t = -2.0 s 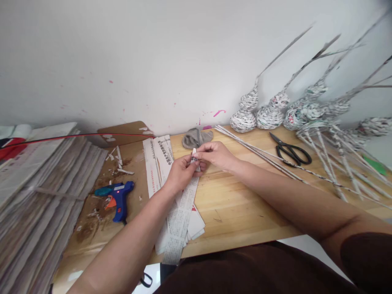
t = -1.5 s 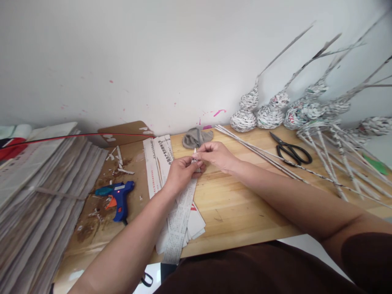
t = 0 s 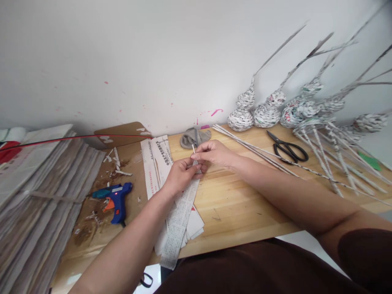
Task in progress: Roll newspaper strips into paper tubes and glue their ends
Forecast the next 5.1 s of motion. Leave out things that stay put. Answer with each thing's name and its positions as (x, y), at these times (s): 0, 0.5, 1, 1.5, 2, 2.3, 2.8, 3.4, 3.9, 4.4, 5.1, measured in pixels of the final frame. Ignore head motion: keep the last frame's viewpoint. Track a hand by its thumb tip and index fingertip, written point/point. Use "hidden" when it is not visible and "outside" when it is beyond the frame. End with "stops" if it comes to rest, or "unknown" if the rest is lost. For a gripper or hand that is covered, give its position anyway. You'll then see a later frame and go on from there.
newspaper strip / paper tube: (181, 211) (181, 210) (182, 210) (182, 209) (184, 207) (184, 207) (184, 206) (186, 206) stops
left hand: (205, 165)/(205, 163) (206, 166)/(205, 165) (207, 167)/(207, 166) (208, 168)/(209, 168) (208, 167)/(208, 167) (208, 166)/(208, 166) (210, 168)/(210, 168) (210, 169)/(211, 171) stops
right hand: (191, 158)/(195, 159) (191, 156)/(196, 157) (192, 156)/(196, 158) (191, 157)/(200, 157) (192, 156)/(199, 156) (192, 157)/(196, 159) (192, 158)/(195, 162) (193, 153)/(200, 154) (191, 154)/(201, 154) (192, 155)/(203, 155) (194, 158)/(195, 162)

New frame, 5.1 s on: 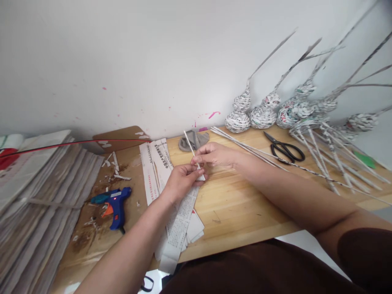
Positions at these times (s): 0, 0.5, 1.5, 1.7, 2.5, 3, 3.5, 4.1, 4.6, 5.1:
newspaper strip / paper tube: (186, 207) (186, 206) (186, 205) (186, 205) (186, 203) (186, 200) (186, 196) (189, 196) stops
right hand: (192, 161)/(193, 164) (192, 160)/(194, 163) (192, 162)/(198, 163) (192, 159)/(199, 161) (193, 158)/(201, 158) (193, 146)/(196, 143) (201, 138)/(195, 144) (194, 155)/(194, 158) (196, 155)/(199, 157) (196, 152)/(202, 155)

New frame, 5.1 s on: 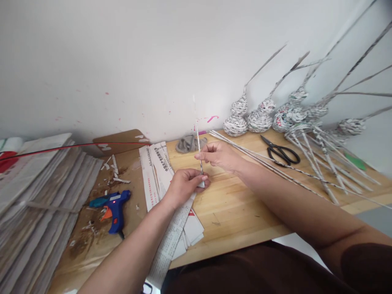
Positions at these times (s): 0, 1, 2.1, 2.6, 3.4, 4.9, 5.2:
newspaper strip / paper tube: (190, 198) (193, 199) (196, 197) (196, 196) (204, 187) (204, 184) (204, 182)

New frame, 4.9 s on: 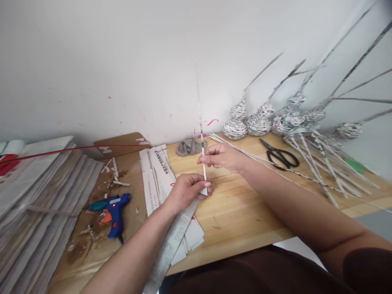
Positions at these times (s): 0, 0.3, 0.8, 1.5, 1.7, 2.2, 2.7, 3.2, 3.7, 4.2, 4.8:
newspaper strip / paper tube: (205, 188) (205, 185) (206, 182) (207, 181) (207, 179) (207, 178) (207, 173) (203, 163) (199, 158) (200, 148) (206, 139)
left hand: (212, 183)/(212, 188) (212, 182)/(213, 185) (213, 184)/(215, 189) (213, 185)/(215, 190) (213, 185)/(214, 189) (214, 185)/(215, 190) (214, 185)/(214, 190) (209, 179)/(211, 183) (208, 178)/(209, 180) (212, 184)/(212, 186) (214, 188)/(214, 192)
right hand: (200, 161)/(200, 163) (201, 159)/(198, 162) (204, 147)/(205, 152) (203, 146)/(204, 153) (204, 142)/(207, 155) (205, 148)/(203, 152) (202, 155)/(207, 157) (188, 148)/(190, 147) (199, 151)/(194, 152) (198, 166)/(198, 169) (206, 153)/(201, 157)

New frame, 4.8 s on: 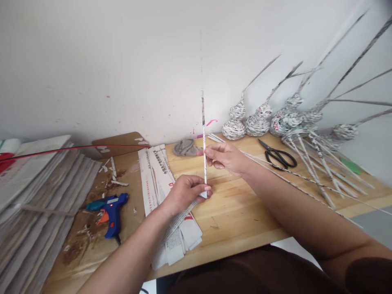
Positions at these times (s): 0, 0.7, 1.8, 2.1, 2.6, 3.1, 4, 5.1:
newspaper strip / paper tube: (204, 139) (210, 131) (215, 121) (216, 117) (215, 113) (216, 107) (225, 105) (242, 100)
left hand: (212, 187)/(213, 191) (213, 187)/(213, 192) (212, 188)/(213, 191) (212, 188)/(213, 190) (214, 189)/(214, 193) (214, 191)/(215, 194) (213, 192)/(215, 194) (208, 188)/(208, 185)
right hand: (204, 152)/(199, 156) (205, 152)/(203, 155) (205, 153)/(208, 156) (206, 152)/(209, 156) (211, 148)/(209, 152) (212, 147)/(208, 150) (214, 145)/(214, 149) (215, 144)/(216, 146)

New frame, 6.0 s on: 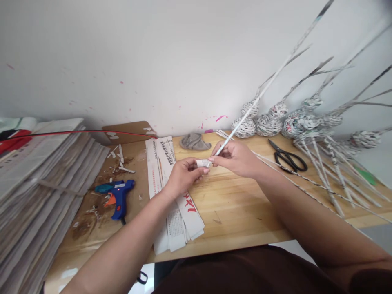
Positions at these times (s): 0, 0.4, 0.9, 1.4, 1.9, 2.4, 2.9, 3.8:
newspaper strip / paper tube: (271, 81) (278, 79) (307, 76) (318, 66) (307, 104) (313, 127) (281, 183) (221, 228)
left hand: (210, 171)/(207, 169) (212, 173)/(208, 161) (186, 148)/(194, 159) (199, 142)/(196, 143) (198, 141)/(193, 132) (197, 164)/(200, 164) (166, 184)/(167, 183) (151, 200)/(149, 205)
right hand: (210, 160)/(212, 159) (209, 156)/(213, 156) (213, 147)/(217, 149) (214, 150)/(216, 151) (216, 143)/(218, 145) (203, 159)/(205, 159) (207, 240)/(194, 230) (205, 231)/(204, 233)

